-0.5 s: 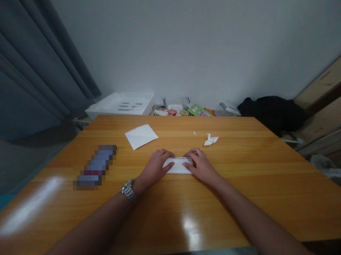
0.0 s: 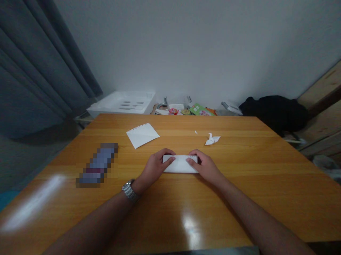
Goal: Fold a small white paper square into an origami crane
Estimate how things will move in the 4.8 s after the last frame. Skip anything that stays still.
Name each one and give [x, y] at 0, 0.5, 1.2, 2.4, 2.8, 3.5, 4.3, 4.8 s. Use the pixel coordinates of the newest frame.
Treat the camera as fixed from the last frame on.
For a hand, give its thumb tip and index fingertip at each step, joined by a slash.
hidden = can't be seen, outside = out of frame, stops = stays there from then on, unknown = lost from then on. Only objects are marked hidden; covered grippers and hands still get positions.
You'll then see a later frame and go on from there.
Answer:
white paper sheet with perforated edge: [180, 164] [180, 165] [181, 165] [181, 166] [181, 166] [184, 174] stops
left hand: [174, 158]/[174, 156] [175, 157]/[176, 157] [175, 158]/[175, 157] [175, 158]/[176, 157] [175, 159]/[176, 158] [179, 165]/[181, 163] [178, 160]/[176, 161] [178, 160]/[177, 161]
right hand: [188, 160]/[189, 159] [189, 159]/[189, 159] [189, 159]/[190, 160] [189, 159]/[190, 160] [189, 160]/[189, 161] [186, 166]/[185, 169] stops

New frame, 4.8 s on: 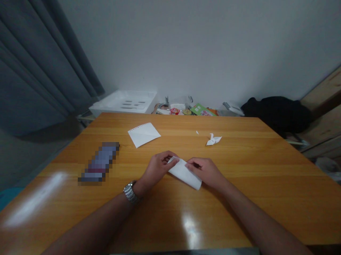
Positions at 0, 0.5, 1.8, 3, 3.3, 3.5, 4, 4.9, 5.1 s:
white paper sheet with perforated edge: [185, 174] [185, 162] [185, 162] [183, 167] [183, 169] [183, 169] [183, 170] [184, 163] [182, 164]
left hand: [179, 160]/[178, 160] [181, 158]/[181, 158] [181, 160]/[179, 164] [177, 156]/[177, 162] [174, 152]/[176, 156] [174, 151]/[175, 155] [173, 151]/[174, 157] [178, 156]/[178, 162] [178, 157]/[177, 163]
right hand: [188, 165]/[186, 169] [191, 157]/[189, 160] [191, 155]/[189, 160] [187, 160]/[186, 165] [187, 162]/[186, 167] [186, 163]/[186, 167] [186, 162]/[186, 167] [189, 159]/[189, 164] [188, 159]/[187, 164]

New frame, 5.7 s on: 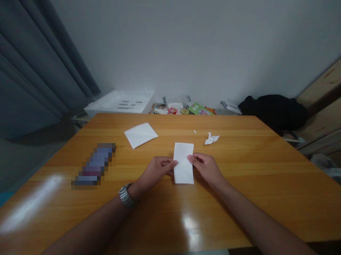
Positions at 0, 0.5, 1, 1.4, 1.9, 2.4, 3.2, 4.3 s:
white paper sheet with perforated edge: [184, 163] [184, 163] [182, 162] [181, 160] [181, 160] [181, 159] [184, 156] [186, 152]

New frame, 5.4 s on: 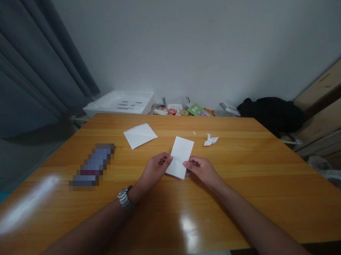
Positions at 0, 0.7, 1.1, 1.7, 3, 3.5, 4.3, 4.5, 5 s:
white paper sheet with perforated edge: [180, 157] [173, 170] [175, 169] [177, 166] [177, 164] [175, 163] [177, 163] stops
left hand: [174, 157]/[172, 164] [171, 161]/[169, 162] [173, 168]/[174, 162] [175, 172]/[174, 162] [175, 167]/[177, 157] [166, 164]/[166, 158] [175, 173]/[176, 160] [176, 174]/[177, 160] [174, 169]/[174, 156]
right hand: [183, 163]/[183, 166] [176, 177]/[172, 160] [177, 174]/[175, 158] [177, 173]/[175, 158] [178, 169]/[178, 155] unknown

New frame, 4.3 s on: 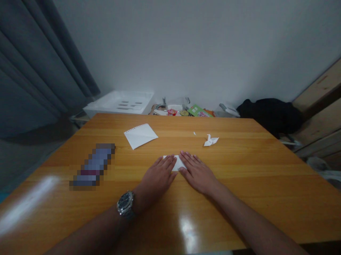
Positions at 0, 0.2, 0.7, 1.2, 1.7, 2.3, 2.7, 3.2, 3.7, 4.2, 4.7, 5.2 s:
white paper sheet with perforated edge: [178, 163] [181, 163] [179, 162] [171, 162] [172, 163] [174, 162] [176, 162] [176, 163] [175, 168] [177, 169] stops
left hand: [176, 173]/[177, 161] [176, 174]/[177, 160] [175, 169]/[174, 157] [174, 170]/[175, 155] [176, 179]/[177, 160] [178, 175]/[178, 164] [174, 168]/[176, 165] [175, 165]/[174, 151] [175, 168]/[176, 161] [177, 164]/[179, 157] [176, 160]/[175, 160] [177, 160]/[175, 162]
right hand: [182, 169]/[181, 155] [189, 165]/[189, 152] [190, 164]/[188, 154] [184, 179]/[178, 169] [183, 177]/[177, 168] [182, 172]/[179, 169] [184, 170]/[183, 169] [184, 170]/[185, 171] [181, 168]/[182, 160] [183, 164]/[183, 164] [183, 164]/[183, 163] [184, 164]/[184, 166]

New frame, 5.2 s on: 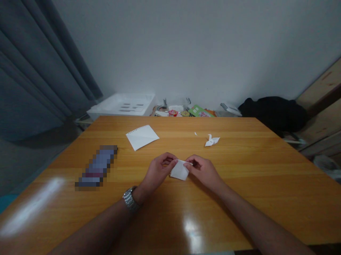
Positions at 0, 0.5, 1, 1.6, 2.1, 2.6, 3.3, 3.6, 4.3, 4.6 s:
white paper sheet with perforated edge: [180, 170] [180, 168] [180, 167] [181, 167] [182, 167] [182, 173] [181, 173] [180, 176] [180, 180] [181, 180]
right hand: [186, 165]/[186, 166] [186, 162]/[186, 163] [187, 161]/[187, 164] [188, 160]/[185, 162] [189, 160]/[184, 161] [187, 163]/[183, 165] [184, 166]/[182, 170] [183, 168]/[181, 172] [183, 169]/[182, 176] [183, 167]/[185, 176]

